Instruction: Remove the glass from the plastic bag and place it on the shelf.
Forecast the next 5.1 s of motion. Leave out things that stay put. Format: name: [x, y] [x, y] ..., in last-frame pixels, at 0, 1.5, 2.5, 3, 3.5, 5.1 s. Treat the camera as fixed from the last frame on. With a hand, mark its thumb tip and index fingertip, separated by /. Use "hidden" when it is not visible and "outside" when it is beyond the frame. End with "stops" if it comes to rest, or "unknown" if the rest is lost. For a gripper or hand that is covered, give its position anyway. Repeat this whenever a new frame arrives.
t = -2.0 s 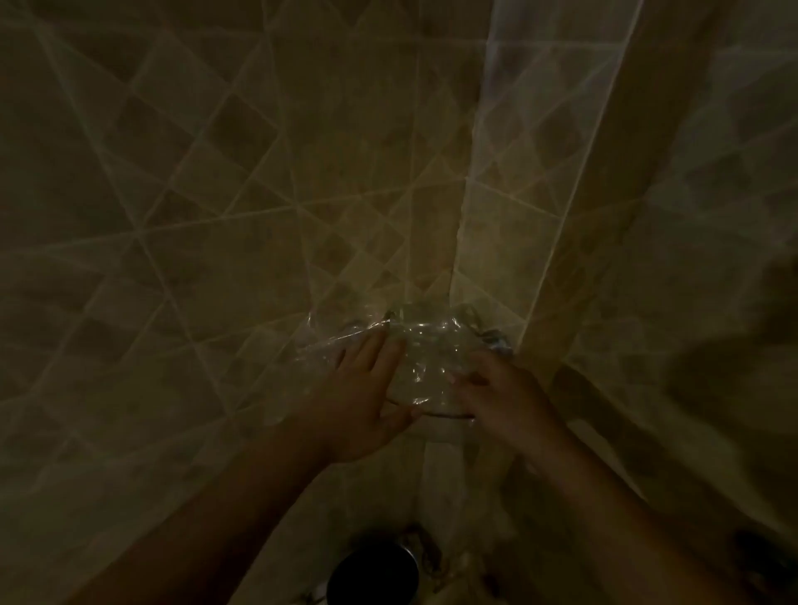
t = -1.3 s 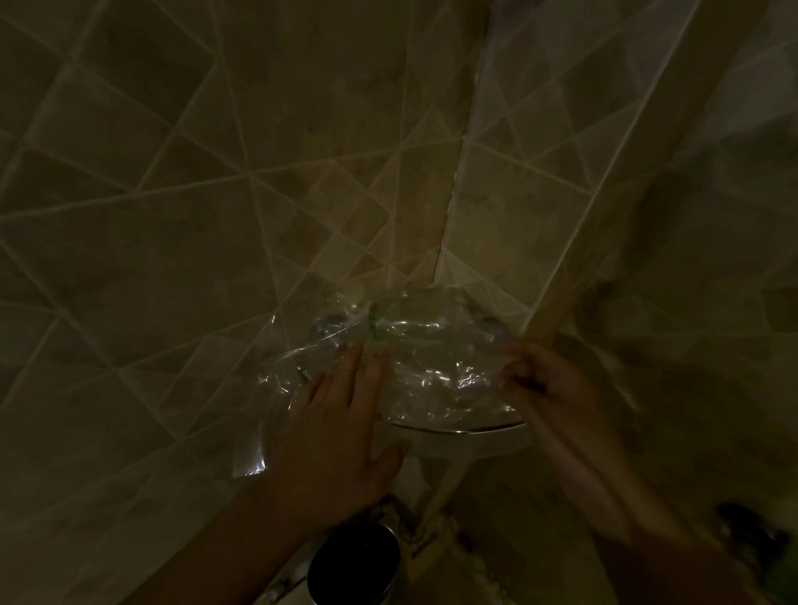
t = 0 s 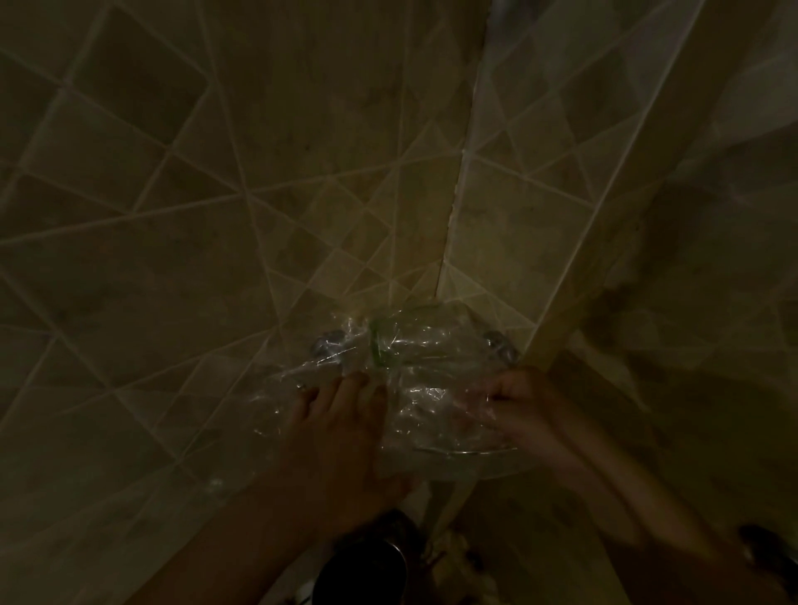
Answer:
clear plastic bag: [387, 393] [398, 420] [378, 414] [389, 420] [394, 424] hidden
green drinking glass: [415, 339] hidden [427, 407] [500, 365] [369, 298] [382, 326]
clear drinking glass: [439, 405] [445, 311] [453, 309] stops
left hand: [418, 474]/[393, 373] [430, 378]/[417, 323] [405, 443]/[392, 381] [386, 456]/[381, 415] [405, 495]/[389, 394] unknown
right hand: [442, 393]/[451, 408] [456, 320]/[457, 320] [461, 410]/[450, 408] [524, 362]/[519, 375] [388, 289]/[393, 288] [401, 353]/[407, 321]

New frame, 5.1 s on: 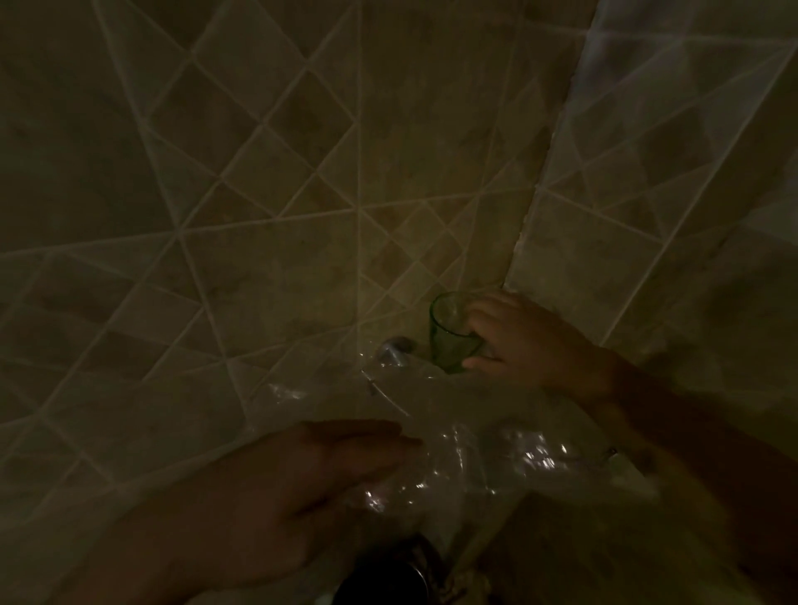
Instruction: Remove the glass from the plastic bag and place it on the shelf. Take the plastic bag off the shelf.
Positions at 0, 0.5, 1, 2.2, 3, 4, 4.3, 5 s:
clear plastic bag: hidden [522, 369] [496, 509] [497, 432] [497, 432] [494, 517] [509, 499] [509, 536]
green drinking glass: [456, 331] [473, 327] [473, 327] [460, 314] [452, 325] stops
clear drinking glass: [521, 323] [521, 323] [521, 323] [508, 309] stops

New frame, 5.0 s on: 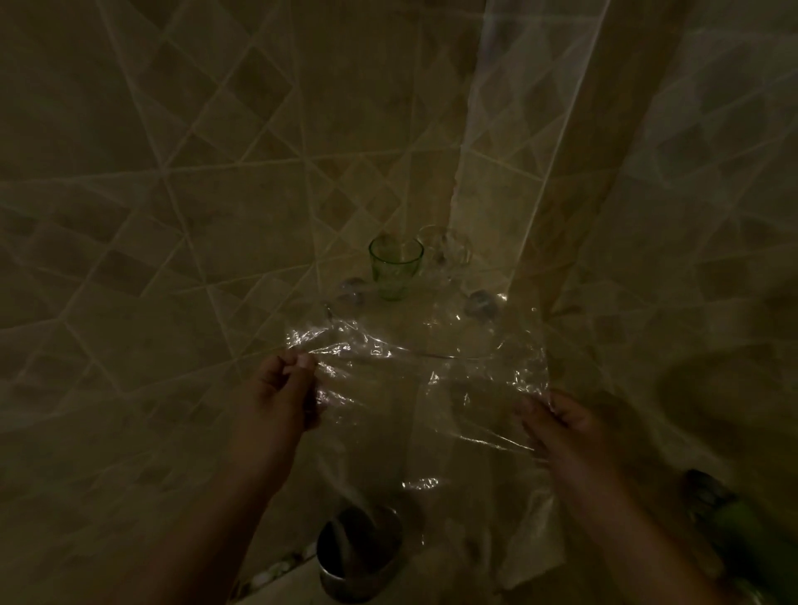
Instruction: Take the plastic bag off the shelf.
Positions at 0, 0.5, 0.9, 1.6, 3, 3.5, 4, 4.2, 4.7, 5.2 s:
clear plastic bag: [424, 405] [418, 431] [421, 418] [422, 419] [401, 433] [411, 391] [384, 445] [380, 451] [370, 439] [380, 400]
left hand: [307, 354]/[321, 361] [311, 386]/[324, 397] [312, 399]/[320, 417] [327, 407]/[326, 431] [256, 395]/[248, 358] [268, 377]/[260, 358] [230, 364]/[230, 366] [246, 375]/[248, 381] [260, 339]/[260, 348] [316, 378]/[246, 310]
right hand: [518, 401]/[507, 399] [513, 390]/[495, 389] [516, 364]/[505, 376] [507, 399]/[493, 406] [544, 408]/[529, 401] unknown

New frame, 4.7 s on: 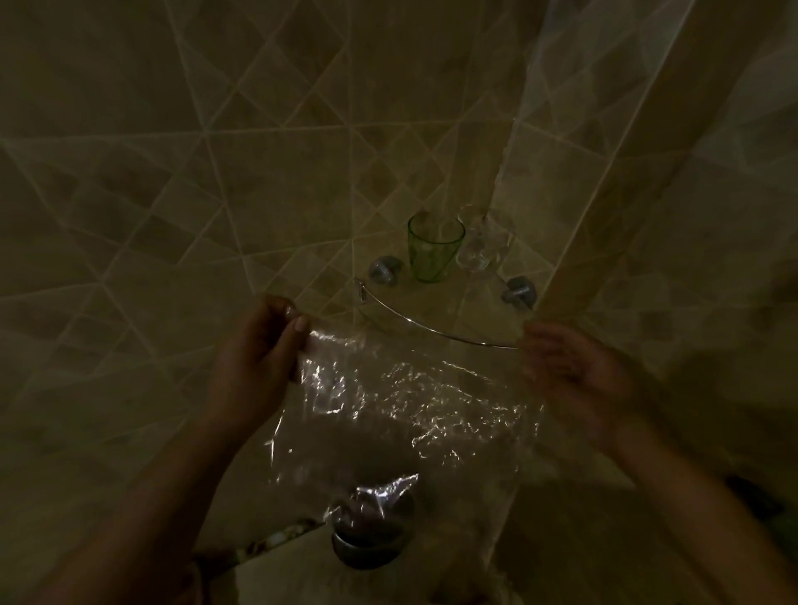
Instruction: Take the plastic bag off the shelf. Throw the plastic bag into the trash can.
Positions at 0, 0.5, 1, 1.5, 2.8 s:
clear plastic bag: [405, 424] [413, 384] [417, 444] [403, 508] [375, 535]
left hand: [301, 316]/[303, 325] [360, 360]/[289, 284] [344, 420]/[354, 421] [345, 436]/[352, 422] [360, 542]/[351, 538]
right hand: [530, 377]/[524, 325] [467, 368]/[459, 356] [475, 413]/[459, 399] [465, 456]/[457, 421] [400, 535]/[401, 534]

